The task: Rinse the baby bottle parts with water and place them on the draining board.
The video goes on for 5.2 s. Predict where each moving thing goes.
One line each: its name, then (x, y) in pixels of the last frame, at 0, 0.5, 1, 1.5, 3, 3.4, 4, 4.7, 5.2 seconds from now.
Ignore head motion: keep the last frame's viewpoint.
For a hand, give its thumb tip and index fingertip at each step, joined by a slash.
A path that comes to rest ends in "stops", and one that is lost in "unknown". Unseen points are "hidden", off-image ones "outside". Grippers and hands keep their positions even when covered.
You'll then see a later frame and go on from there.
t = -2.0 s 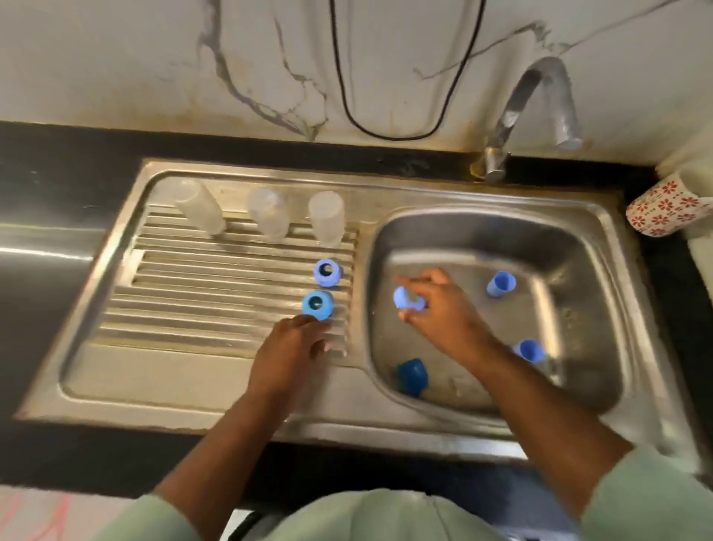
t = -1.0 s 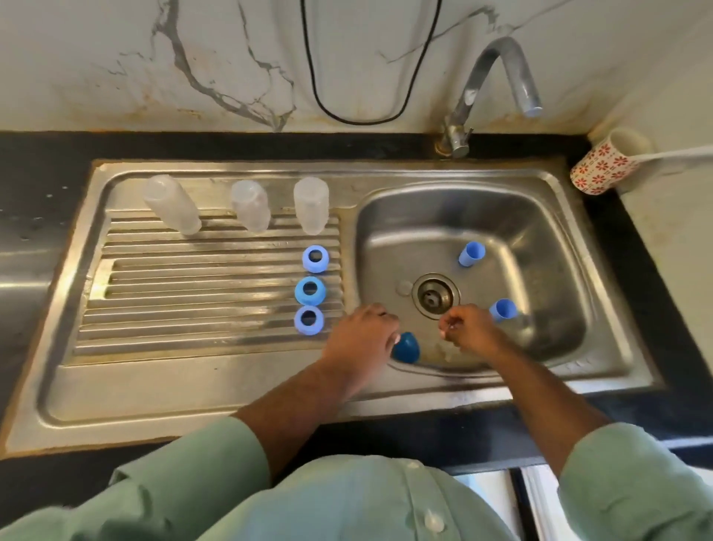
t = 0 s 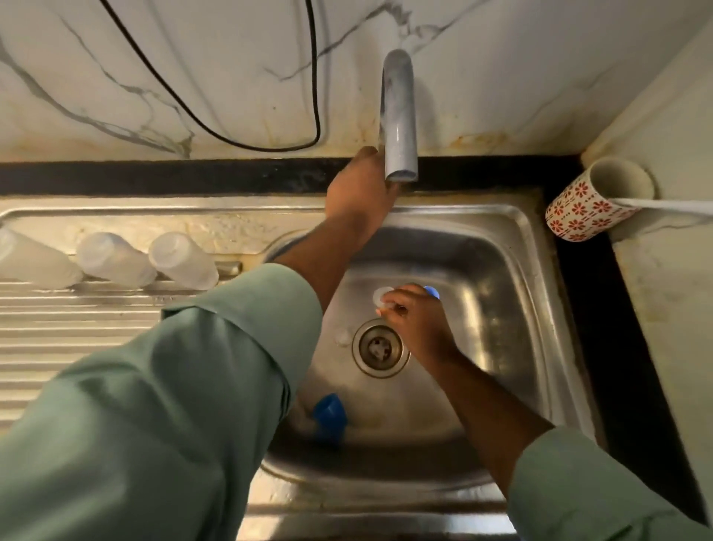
clear silicone bottle nipple: (384, 298) (382, 278) (380, 285) (373, 291) (383, 278) (379, 285) (389, 287) (395, 253) (248, 296)
left hand: (404, 174)/(378, 159) (365, 185)/(362, 183) (365, 186)/(359, 183) (366, 184)/(363, 185) (368, 180)/(363, 177) (369, 187)/(362, 180) (363, 185)/(359, 180) (373, 215)/(383, 214) (133, 361)/(144, 342)
right hand: (382, 310)/(384, 301) (384, 285)/(388, 269) (379, 290)/(379, 284) (373, 288)/(371, 286) (387, 272)/(375, 279) (388, 289)/(381, 285) (390, 281)/(381, 296) (391, 267)/(391, 256) (249, 301)/(244, 280)

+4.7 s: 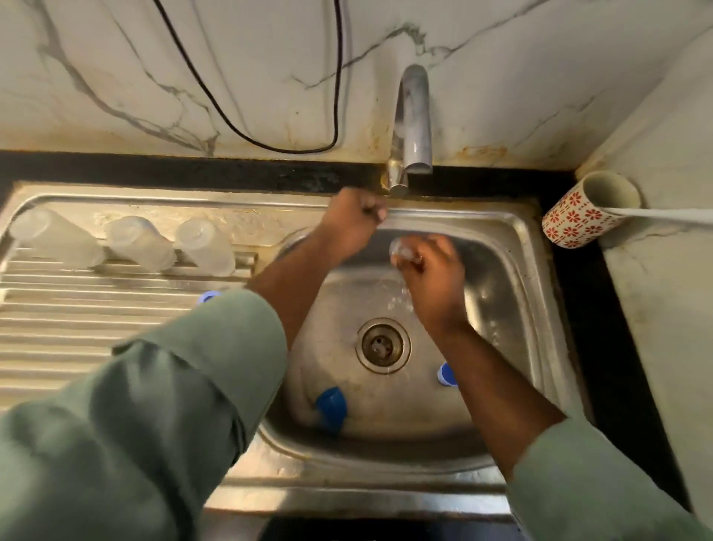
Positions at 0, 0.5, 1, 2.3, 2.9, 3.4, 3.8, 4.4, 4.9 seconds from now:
clear silicone bottle nipple: (401, 251) (264, 281) (142, 301) (148, 297) stops
clear silicone bottle nipple: (380, 346) (380, 346) (380, 346) (379, 330) (389, 261) (388, 266) (382, 276) (380, 270) (385, 284)
metal faucet lever handle: (397, 178) (397, 178) (397, 178) (397, 178) (371, 188) (381, 179) (382, 186) stops
left hand: (383, 213)/(392, 212) (150, 340)/(161, 322) (112, 336)/(121, 336) (367, 242)/(366, 227) (354, 198)/(352, 197) (371, 172)/(376, 181) (375, 180)/(369, 172) (378, 179)/(371, 165) (373, 175)/(367, 162)
right hand: (397, 263)/(397, 253) (265, 286)/(260, 266) (143, 307)/(139, 285) (373, 314)/(380, 320) (379, 270)/(390, 255) (386, 278)/(390, 271) (393, 273)/(393, 264) (380, 272)/(387, 280) (392, 288)/(392, 278)

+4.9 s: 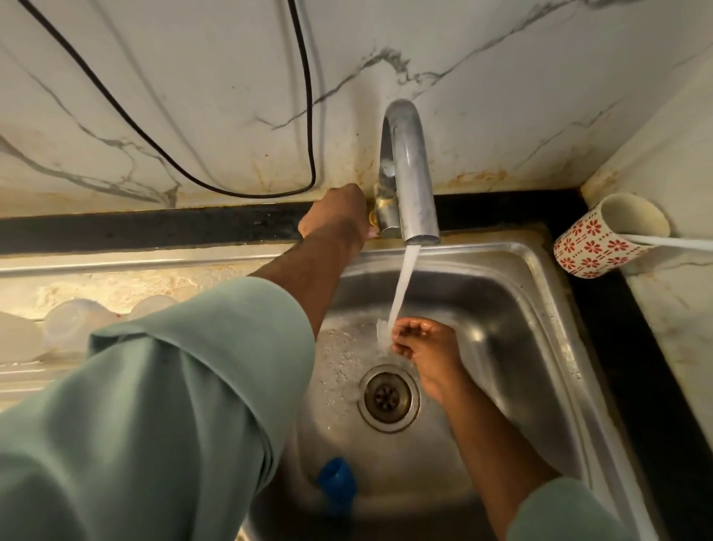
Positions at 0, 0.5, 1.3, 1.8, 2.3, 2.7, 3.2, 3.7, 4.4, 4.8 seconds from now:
clear silicone bottle nipple: (385, 334) (376, 336) (377, 334) (384, 351) (376, 341) (378, 330) (408, 362) (251, 404) (86, 436) (86, 436)
metal faucet lever handle: (374, 231) (374, 230) (374, 231) (374, 230) (374, 231) (381, 226) (391, 217) stops
left hand: (362, 221)/(353, 204) (365, 224)/(354, 202) (373, 225)/(359, 202) (370, 227)/(355, 205) (370, 237)/(365, 235) (382, 215)/(398, 207) (351, 367)/(357, 333) (73, 511)/(89, 452) (55, 498)/(72, 451) (258, 472)/(271, 430)
right hand: (395, 339)/(393, 328) (377, 342)/(378, 318) (368, 340)/(374, 323) (378, 353)/(379, 341) (375, 338)/(380, 330) (375, 329)/(390, 332) (405, 369)/(411, 369) (243, 414)/(253, 420) (114, 462)/(103, 452) (345, 416)/(331, 413)

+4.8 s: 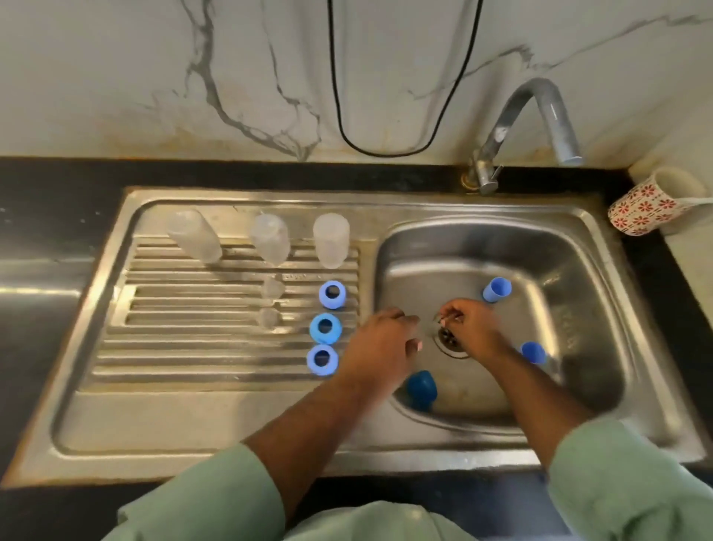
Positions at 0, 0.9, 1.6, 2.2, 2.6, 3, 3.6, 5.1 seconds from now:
clear silicone bottle nipple: (431, 328) (491, 283) (473, 272) (456, 283) (463, 292) (456, 290) (458, 288) (447, 303)
metal faucet lever handle: (495, 174) hidden (472, 186) stops
left hand: (416, 335)/(415, 315) (516, 179)/(499, 170) (480, 179)/(464, 181) (478, 178)/(462, 182) (477, 179)/(461, 182) stops
right hand: (450, 323)/(440, 319) (489, 280)/(496, 279) (467, 284)/(473, 272) (457, 286)/(459, 287) (465, 286)/(464, 286) (456, 284)/(459, 278) (462, 280)/(461, 285) (449, 298)/(448, 288)

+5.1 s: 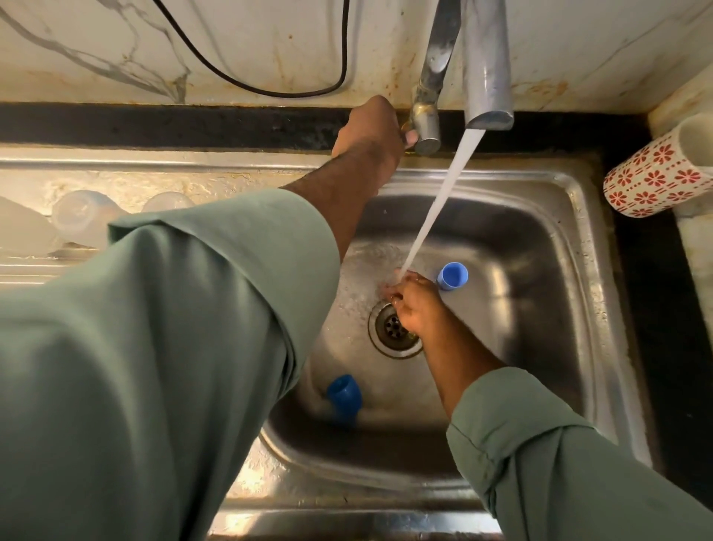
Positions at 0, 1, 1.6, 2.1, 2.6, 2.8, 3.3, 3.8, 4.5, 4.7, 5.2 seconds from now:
clear silicone bottle nipple: (390, 289) (399, 275) (400, 280) (401, 255) (423, 261) (410, 271) (369, 303) (105, 376) (105, 382) stops
dark blue bottle cap: (344, 394) (344, 394) (344, 394) (344, 394) (344, 394) (344, 394) (344, 394) (344, 394) (344, 394) (342, 404) (413, 305)
metal faucet lever handle: (410, 141) (410, 139) (410, 140) (421, 125) (429, 112) (429, 128) stops
left hand: (409, 130)/(394, 130) (415, 130)/(396, 127) (410, 132)/(397, 140) (416, 123)/(422, 126) (422, 166)/(427, 125) (371, 293)/(383, 262) (208, 393)/(224, 361) (82, 431)/(91, 395) (224, 451)/(246, 427) (292, 434)/(304, 423) (386, 290)/(378, 307)
right hand: (388, 287)/(388, 273) (387, 280)/(393, 273) (404, 274)/(392, 281) (392, 268)/(405, 251) (426, 278)/(420, 274) (448, 284)/(446, 272) (376, 310)/(373, 297) (102, 380)/(95, 360) (326, 408)/(320, 383) (351, 414)/(337, 386) (411, 314)/(428, 317)

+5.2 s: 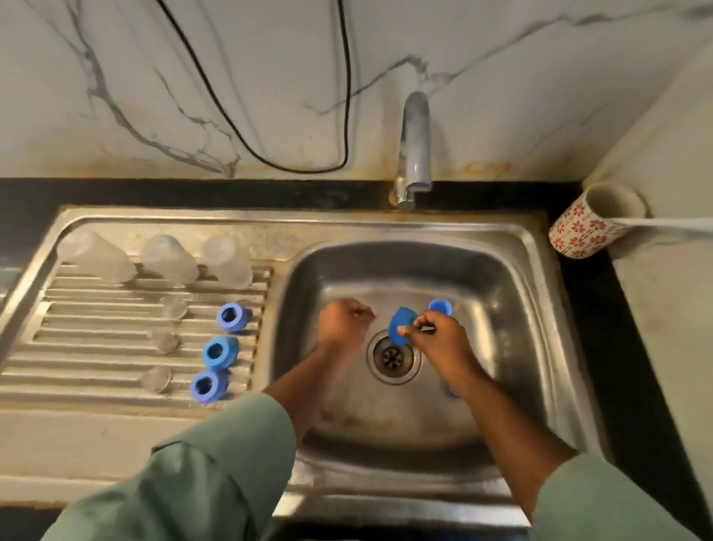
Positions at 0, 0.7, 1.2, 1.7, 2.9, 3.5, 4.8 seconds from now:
dark blue bottle cap: (402, 326) (410, 284) (403, 306) (400, 308) (391, 318) (394, 316) (397, 320)
left hand: (379, 310)/(372, 324) (387, 205)/(391, 205) (388, 208)/(383, 199) (388, 199)/(383, 199) (389, 197)/(383, 199) (388, 198)/(383, 201) (385, 201)/(383, 202)
right hand: (399, 331)/(413, 334) (398, 298)/(408, 268) (390, 311)/(402, 288) (390, 314)/(396, 299) (378, 303)/(384, 303) (388, 292)/(388, 302) (406, 294)/(397, 312)

